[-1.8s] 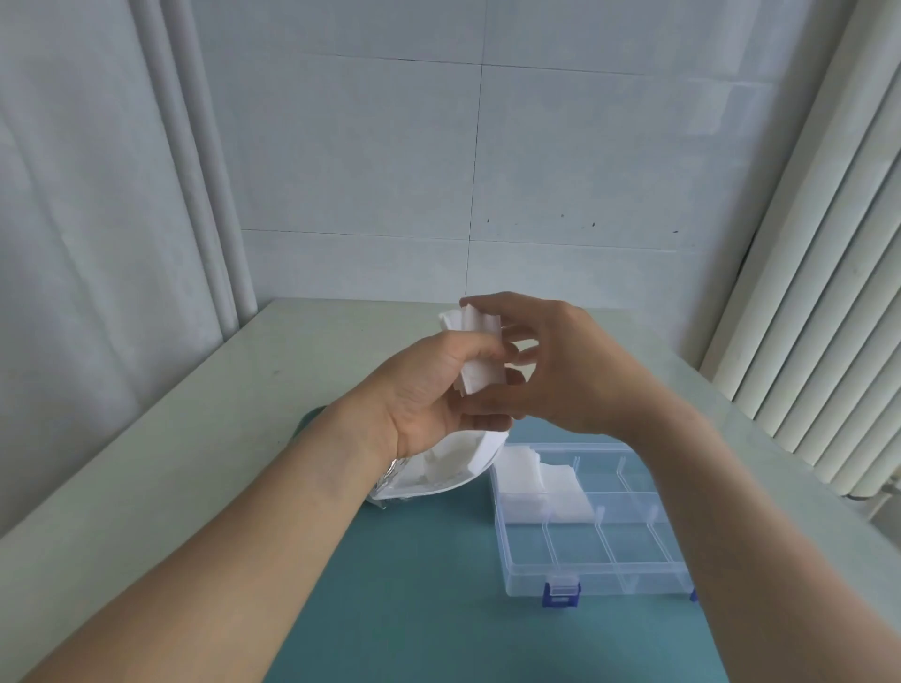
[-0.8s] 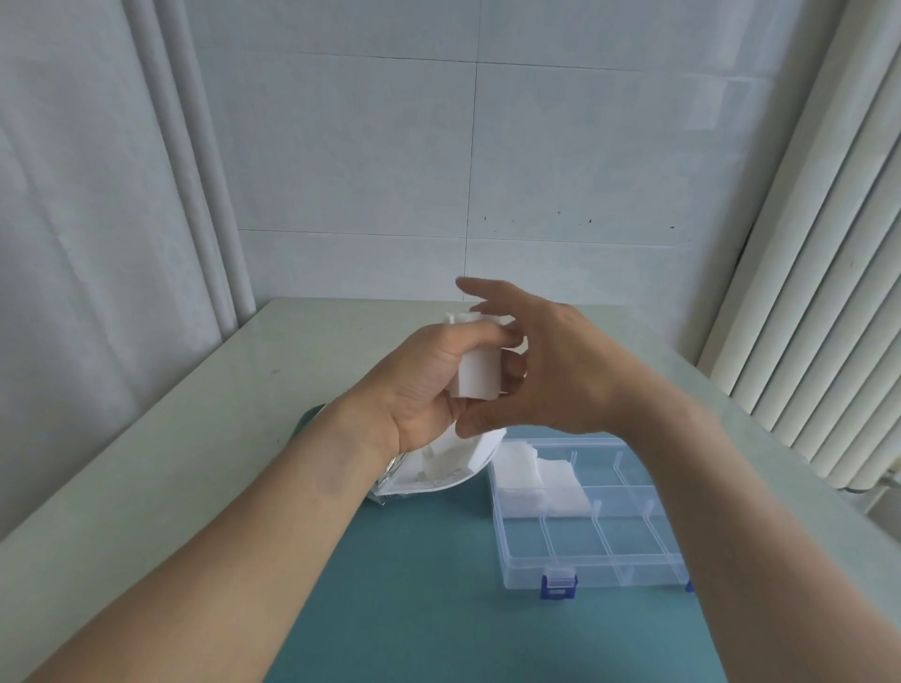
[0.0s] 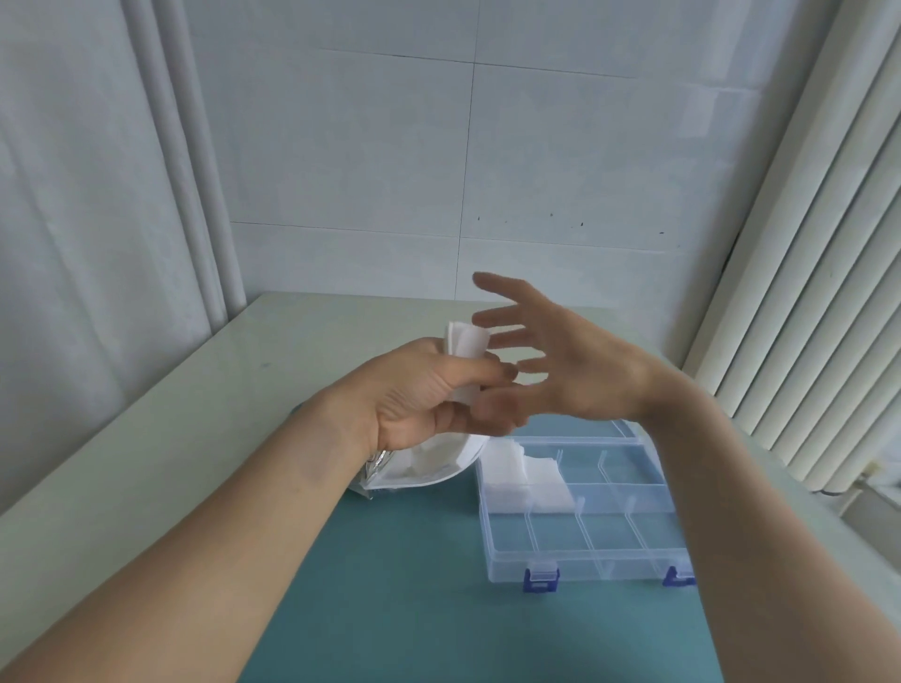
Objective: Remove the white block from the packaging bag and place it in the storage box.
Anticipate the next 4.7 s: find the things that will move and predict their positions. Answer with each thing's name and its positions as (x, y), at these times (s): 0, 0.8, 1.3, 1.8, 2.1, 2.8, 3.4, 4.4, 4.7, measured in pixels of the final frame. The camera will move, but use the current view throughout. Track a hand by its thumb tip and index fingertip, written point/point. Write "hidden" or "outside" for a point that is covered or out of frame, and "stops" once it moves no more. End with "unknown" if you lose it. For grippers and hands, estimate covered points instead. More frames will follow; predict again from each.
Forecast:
silver foil packaging bag: (408, 462) (408, 462) (408, 462) (408, 462) (398, 448) (370, 446) (370, 447) (401, 452) (401, 452)
stack of white pads: (467, 358) (549, 465) (553, 480) (550, 486) (548, 487) hidden hidden (545, 480) (545, 480)
left hand: (523, 382)/(527, 382) (542, 491)/(526, 491) (547, 489)/(522, 494) (482, 321)/(478, 344) (473, 393)/(430, 394) (422, 363)/(405, 395) (425, 367)/(402, 392) (479, 395)/(476, 341) (466, 339)/(465, 336)
right hand: (476, 406)/(472, 288) (545, 452)/(554, 432) (529, 470)/(555, 426) (542, 484)/(524, 462) (536, 470)/(524, 450) (436, 456)/(413, 403) (449, 448)/(425, 449) (478, 394)/(483, 385) (474, 372)/(490, 349)

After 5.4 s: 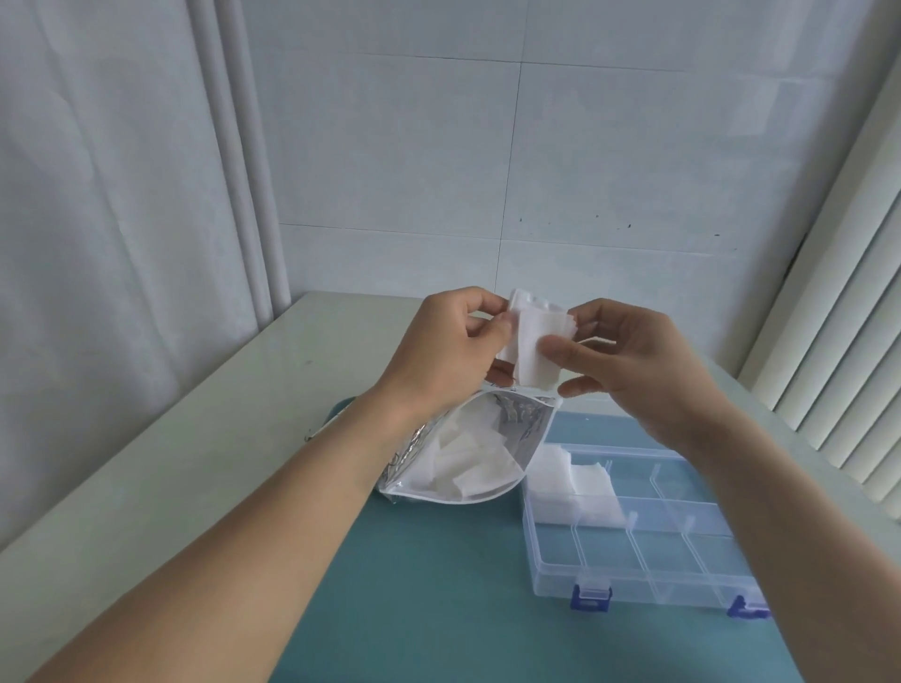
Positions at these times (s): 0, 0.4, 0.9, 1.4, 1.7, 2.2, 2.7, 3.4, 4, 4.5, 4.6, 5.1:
stack of white pads: (536, 342) (535, 339) (536, 340) (527, 352) (534, 338) (520, 357) (533, 393) (600, 467) (598, 485) (618, 499) (615, 499) (640, 467)
left hand: (508, 316)/(512, 324) (502, 325)/(505, 330) (522, 330)/(531, 338) (516, 339)/(529, 345) (537, 315)/(545, 336) (572, 362)/(573, 356) (596, 370)/(610, 375) (520, 400)/(487, 373) (508, 410)/(476, 398) (629, 520)/(613, 494) (631, 520)/(621, 484) (656, 526)/(606, 496)
right hand: (543, 345)/(554, 342) (550, 338)/(568, 329) (553, 338)/(567, 321) (525, 380)/(506, 306) (519, 377)/(523, 292) (498, 419)/(505, 308) (551, 400)/(523, 368) (609, 456)/(595, 444) (610, 477)/(617, 447) (616, 481)/(622, 449) (618, 479)/(622, 447) (653, 441)/(651, 435)

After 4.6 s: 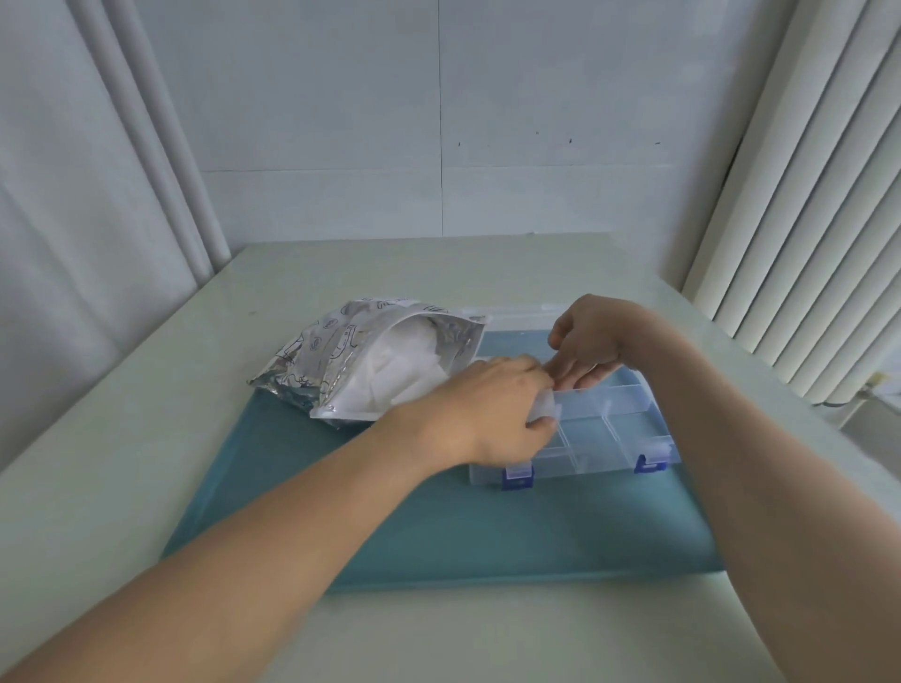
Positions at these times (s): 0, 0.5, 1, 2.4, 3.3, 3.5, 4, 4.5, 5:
silver foil packaging bag: (369, 360) (369, 360) (369, 360) (378, 369) (343, 373) (347, 375) (374, 370) stops
stack of white pads: (542, 399) (563, 368) (536, 360) (520, 388) stops
stack of white pads: hidden hidden hidden hidden hidden hidden (491, 238) (478, 254) (482, 269)
left hand: (554, 414)/(550, 386) (576, 416)/(537, 398) (526, 345)/(512, 360) (422, 317)/(386, 305) (406, 297)/(369, 328) (409, 295)/(375, 333) (466, 295)/(453, 255) (462, 233)/(465, 265) (464, 256)/(472, 265)
right hand: (548, 382)/(552, 354) (578, 344)/(576, 339) (558, 352)/(552, 337) (478, 314)/(478, 308) (394, 407)/(390, 356) (400, 375)/(409, 365) (478, 250)/(487, 251) (466, 260)/(484, 265) (514, 247)/(518, 227)

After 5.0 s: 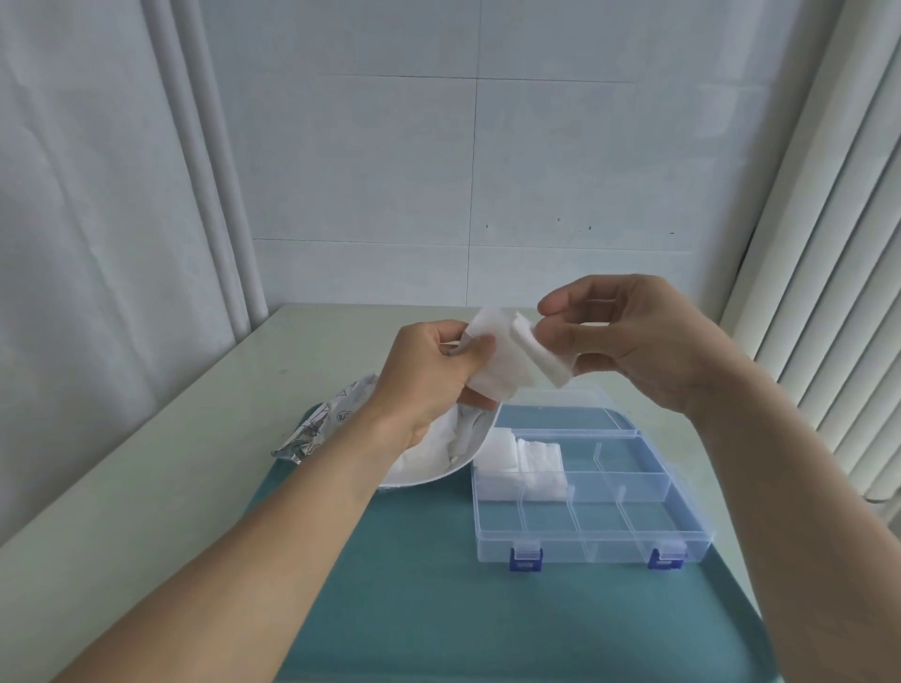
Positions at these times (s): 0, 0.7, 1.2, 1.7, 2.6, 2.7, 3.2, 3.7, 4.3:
stack of white pads: (510, 353) (498, 364) (505, 362) (519, 386) (517, 367) (522, 359) (516, 398) (514, 359) (502, 363)
left hand: (493, 339)/(499, 347) (490, 354)/(509, 359) (478, 336)/(496, 344) (512, 353)/(529, 370) (500, 386)/(519, 354) (492, 386)/(509, 352) (500, 346)/(526, 379) (499, 351)/(506, 335) (514, 372)/(527, 374)
right hand: (542, 337)/(545, 319) (512, 337)/(490, 335) (508, 361)/(529, 359) (508, 384)/(519, 361) (521, 344)/(531, 355) (543, 326)/(554, 335) (506, 389)/(535, 388) (534, 363)/(530, 355) (467, 424)/(468, 303)

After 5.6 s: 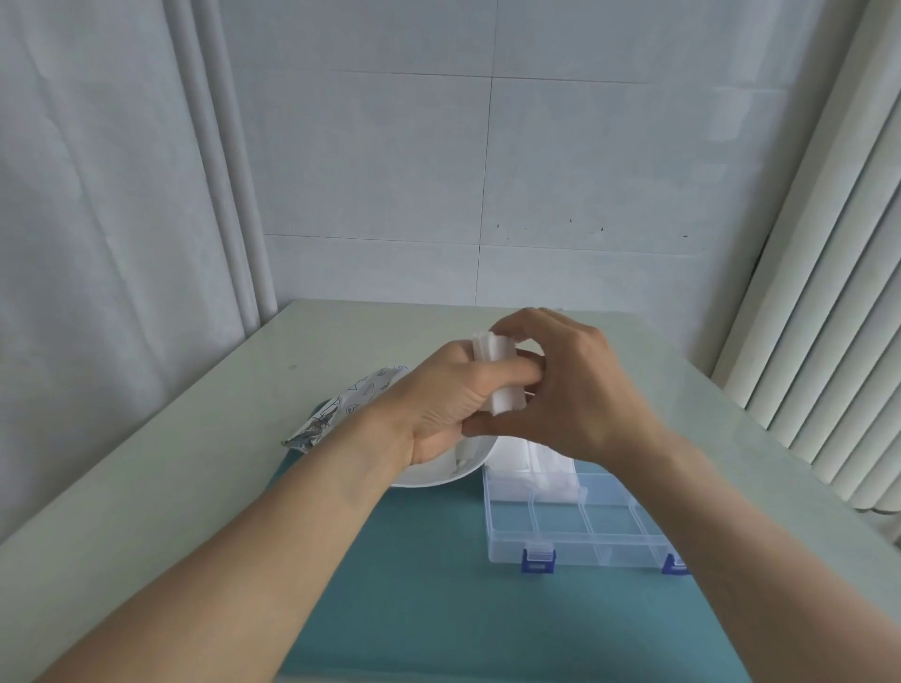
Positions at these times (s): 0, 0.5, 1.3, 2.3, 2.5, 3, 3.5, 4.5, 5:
silver foil packaging bag: (373, 415) (373, 415) (373, 415) (373, 415) (373, 415) (373, 415) (373, 415) (394, 436) (377, 433)
stack of white pads: (497, 373) (495, 375) (503, 374) (559, 383) (566, 452) (564, 474) (560, 474) (551, 468) (546, 464)
left hand: (543, 380)/(552, 378) (541, 385)/(538, 386) (543, 390)/(563, 386) (551, 437)/(542, 441) (540, 452)/(537, 453) (538, 466)/(533, 465) (548, 466)/(533, 468) (441, 371)/(416, 378) (413, 349)/(415, 363)
right hand: (462, 431)/(485, 333) (461, 441)/(468, 317) (472, 427)/(473, 329) (554, 367)/(555, 375) (551, 426)/(556, 431) (541, 449)/(572, 449) (540, 468)/(568, 451) (500, 421)/(443, 403) (399, 423)/(425, 427)

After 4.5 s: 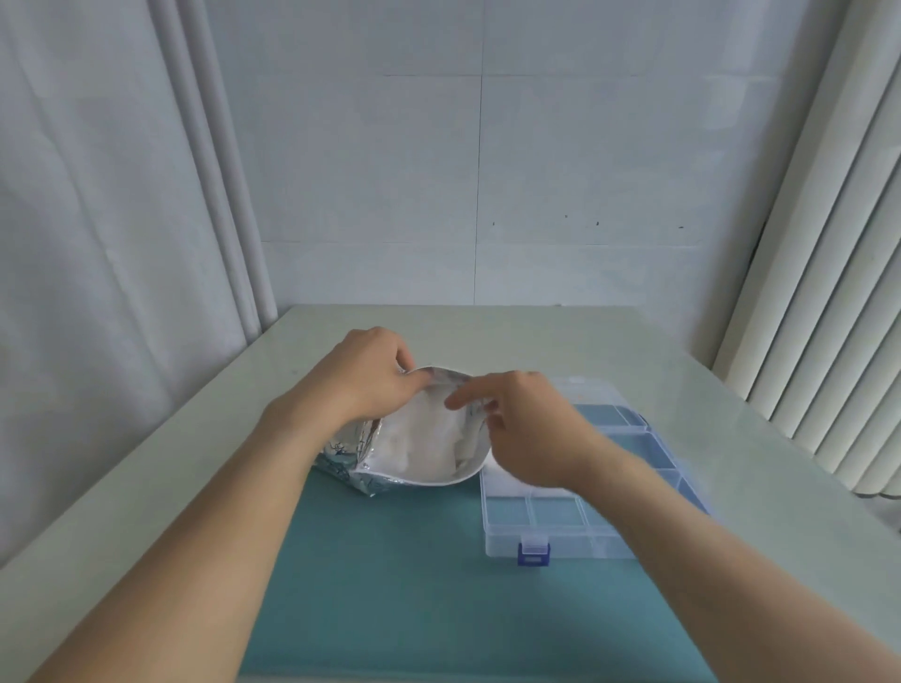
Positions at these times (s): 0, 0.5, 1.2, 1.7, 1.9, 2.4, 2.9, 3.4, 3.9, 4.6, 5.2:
silver foil packaging bag: (394, 437) (378, 435) (379, 434) (400, 445) (400, 445) (394, 448) (390, 431) (391, 459) (393, 457) (398, 442) (398, 442)
stack of white pads: hidden hidden hidden hidden hidden hidden hidden hidden hidden (492, 340) (455, 315)
left hand: (439, 371)/(415, 379) (411, 350)/(414, 364) (399, 341)/(405, 349) (432, 361)/(417, 386) (427, 354)/(415, 384) (414, 366)/(404, 392) (376, 343)/(384, 355) (427, 421)/(474, 371) (433, 440)/(458, 378) (492, 353)/(460, 289) (464, 319)/(465, 311)
right hand: (500, 418)/(442, 403) (400, 423)/(426, 427) (430, 403)/(411, 394) (428, 446)/(423, 392) (427, 430)/(423, 383) (430, 437)/(420, 426) (439, 394)/(441, 393) (477, 399)/(453, 398) (452, 392)/(441, 390) (520, 309)/(510, 319) (475, 341)/(495, 294)

